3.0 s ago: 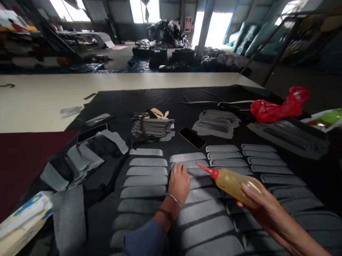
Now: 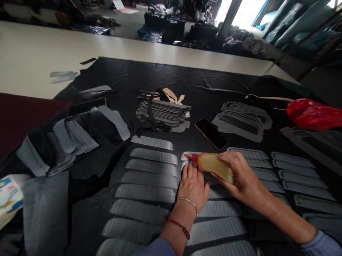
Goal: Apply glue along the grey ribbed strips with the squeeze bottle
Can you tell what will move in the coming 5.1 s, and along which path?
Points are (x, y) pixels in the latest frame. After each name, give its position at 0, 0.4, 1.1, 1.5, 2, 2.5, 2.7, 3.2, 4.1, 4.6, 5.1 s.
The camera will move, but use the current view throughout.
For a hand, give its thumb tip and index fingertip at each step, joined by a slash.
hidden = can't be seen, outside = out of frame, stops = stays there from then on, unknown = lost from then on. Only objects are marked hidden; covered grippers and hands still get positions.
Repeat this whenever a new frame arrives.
amber glue squeeze bottle with red nozzle: (213, 166) (214, 165) (220, 166) (229, 168) (241, 170) (254, 172) (259, 174) (266, 182) (252, 177) (225, 177) (219, 176)
left hand: (209, 182)/(201, 166) (209, 182)/(201, 166) (206, 181)/(201, 165) (206, 180)/(201, 167) (205, 180)/(202, 167) (204, 180)/(201, 167) (204, 180)/(202, 167) (204, 180)/(201, 167) (207, 184)/(203, 168) (211, 195)/(204, 177) (211, 195)/(204, 178)
right hand: (219, 174)/(217, 160) (219, 172)/(217, 159) (226, 174)/(223, 161) (237, 179)/(233, 163) (249, 180)/(245, 165) (261, 182)/(258, 168) (265, 185)/(263, 169) (275, 195)/(273, 178) (257, 178)/(261, 168) (227, 181)/(231, 169) (221, 180)/(224, 168)

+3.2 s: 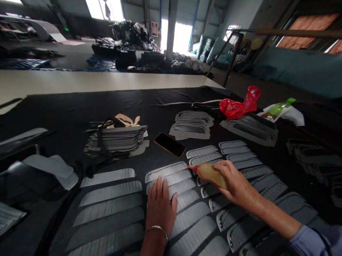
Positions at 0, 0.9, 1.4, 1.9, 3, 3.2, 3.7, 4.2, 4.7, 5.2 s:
amber glue squeeze bottle with red nozzle: (210, 174) (198, 175) (179, 185) (173, 186) (187, 181) (191, 181) (203, 180) (214, 179) (218, 182) (219, 181)
left hand: (172, 193)/(166, 181) (174, 196)/(168, 182) (180, 206)/(171, 191) (180, 206)/(171, 191) (177, 205)/(171, 190) stops
right hand: (220, 182)/(212, 169) (199, 175)/(202, 164) (181, 188)/(182, 175) (176, 190)/(174, 177) (191, 186)/(188, 174) (195, 185)/(192, 174) (207, 185)/(205, 173) (218, 185)/(215, 173) (218, 188)/(218, 176) unknown

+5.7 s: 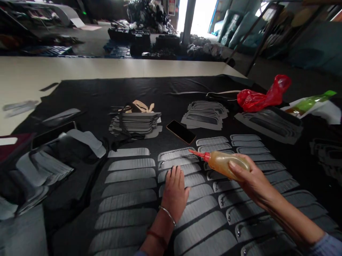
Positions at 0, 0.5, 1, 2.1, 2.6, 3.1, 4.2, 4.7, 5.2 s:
amber glue squeeze bottle with red nozzle: (227, 164) (198, 174) (186, 178) (194, 175) (206, 174) (219, 174) (224, 172) (229, 172) (216, 178)
left hand: (186, 187)/(184, 172) (190, 198)/(185, 180) (192, 198)/(186, 182) (189, 197)/(185, 179) (187, 196)/(185, 181) (187, 195)/(185, 181) (187, 195)/(185, 181) (188, 197)/(185, 180) (193, 206)/(189, 188)
right hand: (230, 162)/(231, 157) (199, 176)/(203, 165) (188, 182)/(188, 170) (197, 179)/(195, 168) (209, 179)/(207, 167) (221, 179)/(220, 168) (227, 172)/(230, 165) (232, 170)/(233, 165) (217, 179)/(221, 170)

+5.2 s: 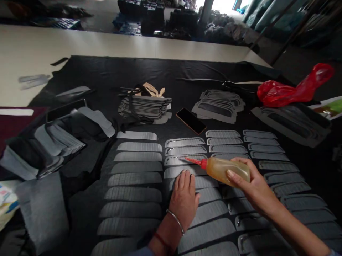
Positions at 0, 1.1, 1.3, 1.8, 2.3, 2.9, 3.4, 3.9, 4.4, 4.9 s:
amber glue squeeze bottle with red nozzle: (226, 171) (194, 176) (197, 175) (210, 176) (229, 179) (243, 183) (245, 189) (259, 186) (223, 192) (202, 195)
left hand: (197, 193)/(194, 176) (200, 195)/(195, 180) (199, 196)/(194, 178) (198, 195)/(193, 176) (195, 194)/(193, 177) (194, 193)/(193, 177) (194, 194)/(194, 177) (195, 196)/(196, 179) (199, 208)/(194, 188) (202, 213)/(196, 195)
right hand: (228, 171)/(232, 163) (197, 183)/(196, 170) (199, 182)/(198, 169) (213, 183)/(212, 170) (231, 185)/(232, 172) (246, 189)/(248, 177) (245, 195)/(250, 182) (263, 188)/(267, 179) (225, 195)/(230, 182) (205, 201)/(206, 187)

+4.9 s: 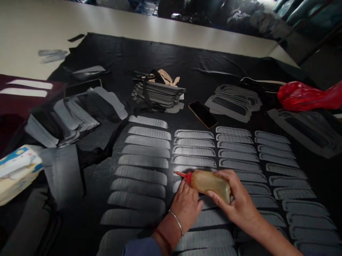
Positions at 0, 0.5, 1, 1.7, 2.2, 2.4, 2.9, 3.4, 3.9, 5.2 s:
amber glue squeeze bottle with red nozzle: (209, 183) (208, 180) (209, 182) (229, 186) (243, 189) (248, 191) (260, 198) (254, 197) (293, 213) (208, 203)
left hand: (203, 201)/(199, 185) (203, 200)/(200, 183) (203, 200)/(199, 183) (202, 198)/(199, 180) (204, 197)/(201, 181) (204, 196)/(203, 181) (205, 197)/(203, 181) (203, 197)/(203, 182) (202, 198)/(204, 183) (202, 217)/(200, 199)
right hand: (211, 189)/(214, 177) (211, 185)/(213, 173) (212, 189)/(214, 175) (231, 192)/(234, 179) (244, 196)/(248, 183) (249, 198)/(254, 185) (261, 204)/(268, 192) (258, 204)/(266, 193) (308, 218)/(299, 205) (211, 209)/(215, 195)

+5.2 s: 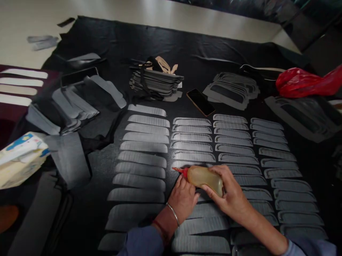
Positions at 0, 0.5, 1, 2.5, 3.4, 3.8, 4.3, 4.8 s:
amber glue squeeze bottle with red nozzle: (204, 178) (207, 176) (220, 179) (261, 200) (270, 203) (260, 200) (241, 191) (259, 198)
left hand: (199, 194)/(197, 179) (200, 192)/(197, 178) (199, 190)/(197, 176) (199, 188)/(200, 173) (193, 191)/(200, 183) (194, 194)/(199, 185) (194, 193)/(198, 181) (194, 196)/(198, 184)
right hand: (206, 183)/(209, 171) (209, 182)/(211, 170) (224, 187)/(226, 173) (258, 207)/(267, 194) (273, 206)/(280, 198) (267, 201)/(265, 194) (241, 191)/(247, 184) (269, 199)/(263, 191)

